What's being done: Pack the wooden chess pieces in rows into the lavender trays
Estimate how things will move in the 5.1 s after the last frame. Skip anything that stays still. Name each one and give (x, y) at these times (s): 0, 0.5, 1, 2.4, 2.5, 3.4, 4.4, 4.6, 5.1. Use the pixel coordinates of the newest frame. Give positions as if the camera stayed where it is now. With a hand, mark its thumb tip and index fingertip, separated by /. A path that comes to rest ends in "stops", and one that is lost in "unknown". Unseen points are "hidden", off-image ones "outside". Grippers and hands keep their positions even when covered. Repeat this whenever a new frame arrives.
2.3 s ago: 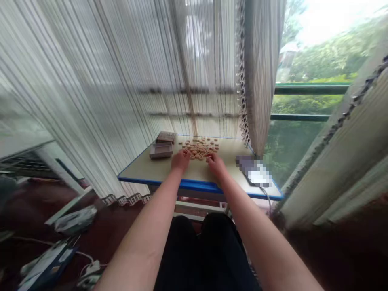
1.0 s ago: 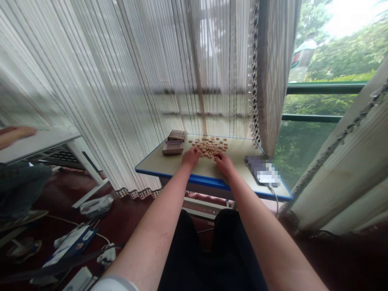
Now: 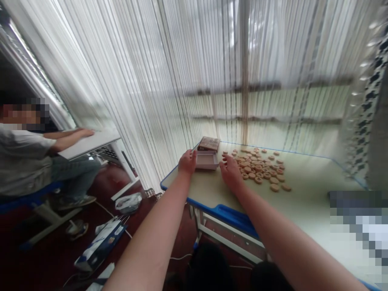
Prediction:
lavender cardboard tray: (207, 160) (205, 161) (206, 159) (261, 200) (261, 200) (260, 196) (259, 199) stops
left hand: (195, 152)/(193, 151) (192, 158)/(193, 157) (193, 155)/(195, 150) (254, 172)/(250, 171) (258, 169)/(254, 170) (247, 177)/(251, 178) (251, 170)/(248, 168) (251, 169)/(250, 163) (250, 172)/(249, 169)
right hand: (222, 163)/(221, 156) (218, 167)/(217, 160) (219, 166)/(217, 153) (295, 167)/(287, 160) (292, 167)/(285, 159) (283, 192)/(274, 184) (279, 182)/(277, 180) (281, 176)/(276, 174) (285, 177)/(285, 176)

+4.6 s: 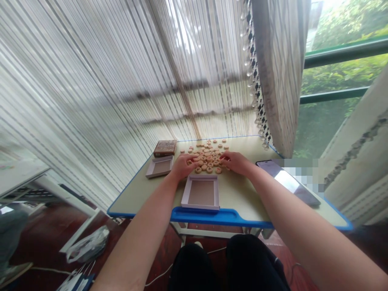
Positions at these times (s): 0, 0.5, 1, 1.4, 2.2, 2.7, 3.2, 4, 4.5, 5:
left hand: (199, 162)/(198, 157) (200, 165)/(199, 163) (200, 158)/(200, 160) (203, 163)/(204, 161) (195, 167)/(196, 164) (196, 162)/(195, 163) (188, 166)/(187, 166) (195, 162)/(194, 159) (193, 164)/(196, 164) (195, 161)/(199, 159)
right hand: (222, 161)/(220, 160) (227, 160)/(228, 160) (232, 156)/(230, 156) (230, 171)/(228, 167) (204, 168)/(200, 169) (214, 162)/(217, 167) (206, 166)/(206, 172) (214, 161)/(211, 161) stops

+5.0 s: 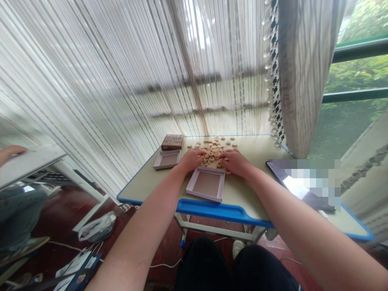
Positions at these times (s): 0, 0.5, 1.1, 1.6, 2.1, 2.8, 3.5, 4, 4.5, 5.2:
lavender cardboard tray: (207, 184) (207, 184) (207, 184) (204, 183) (213, 189) stops
left hand: (203, 157)/(207, 155) (205, 159)/(206, 156) (203, 154)/(203, 156) (194, 152)/(190, 154) (193, 164)/(196, 164) (194, 158)/(189, 164) (198, 161)/(196, 167) (195, 158)/(191, 160) (197, 161)/(194, 161) (203, 152)/(205, 148)
right hand: (222, 160)/(219, 159) (221, 160)/(219, 159) (222, 159)/(220, 159) (216, 168)/(213, 168) (218, 168)/(212, 168) (220, 164)/(222, 164) (224, 158)/(222, 159) (235, 152)/(232, 150) (219, 159)/(215, 155) (217, 156)/(214, 149)

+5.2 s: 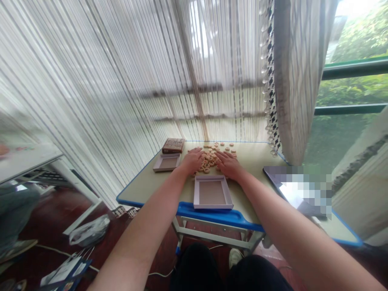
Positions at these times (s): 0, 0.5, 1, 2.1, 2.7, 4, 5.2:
lavender cardboard tray: (212, 192) (212, 192) (212, 192) (212, 192) (212, 192) (211, 193) (220, 192)
left hand: (203, 156)/(205, 152) (200, 162)/(203, 160) (197, 162)/(198, 160) (199, 158)/(195, 162) (196, 158)/(198, 158) (194, 156)/(194, 157) (199, 163)/(202, 158)
right hand: (216, 161)/(214, 153) (218, 165)/(214, 163) (217, 167)/(213, 166) (215, 163)/(214, 166) (220, 160)/(216, 157) (213, 180)/(212, 174) (221, 174)/(216, 174)

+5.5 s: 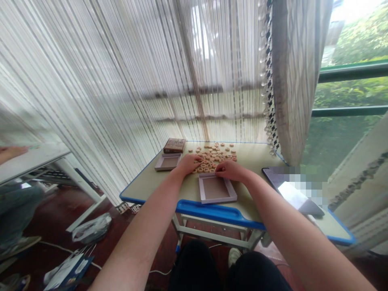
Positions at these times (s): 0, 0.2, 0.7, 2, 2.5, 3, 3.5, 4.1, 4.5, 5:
lavender cardboard tray: (216, 188) (212, 188) (212, 187) (210, 187) (210, 187) (210, 186) (210, 187) (207, 186) stops
left hand: (201, 163)/(202, 159) (204, 160)/(203, 153) (214, 165)/(213, 155) (208, 175)/(201, 170) (209, 176)/(200, 170) (208, 175)/(200, 171) (208, 175)/(200, 171) (208, 167)/(202, 167) (207, 165)/(208, 164) (204, 165)/(201, 165)
right hand: (217, 174)/(216, 175) (214, 170)/(214, 171) (214, 160)/(214, 159) (214, 173)/(213, 171) (218, 177)/(215, 175) (217, 178)/(216, 173) (220, 175)/(215, 175) (219, 176)/(215, 174) (213, 170)/(216, 170) (217, 159)/(218, 161)

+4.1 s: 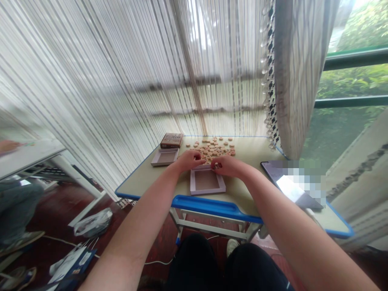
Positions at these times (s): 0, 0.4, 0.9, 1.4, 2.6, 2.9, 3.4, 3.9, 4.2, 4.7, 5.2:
round wooden chess piece: hidden hidden hidden hidden (214, 161) (213, 160) (215, 160) (210, 171) (213, 171) (215, 173) (213, 175)
left hand: (205, 161)/(199, 162) (204, 159)/(205, 159) (201, 159)/(198, 159) (201, 152)/(201, 150) (206, 160)/(206, 155) (206, 160)/(206, 154) (196, 145)/(197, 141) (180, 141)/(178, 136) (177, 136)/(180, 138) (205, 156)/(203, 148) (201, 155)/(199, 150)
right hand: (216, 170)/(212, 168) (211, 164)/(214, 164) (214, 153)/(216, 155) (220, 152)/(220, 158) (211, 163)/(212, 159) (210, 162)/(211, 157) (211, 163)/(212, 157) (208, 176)/(206, 172) (210, 177)/(209, 175) (214, 176)/(212, 174) (214, 168)/(210, 169)

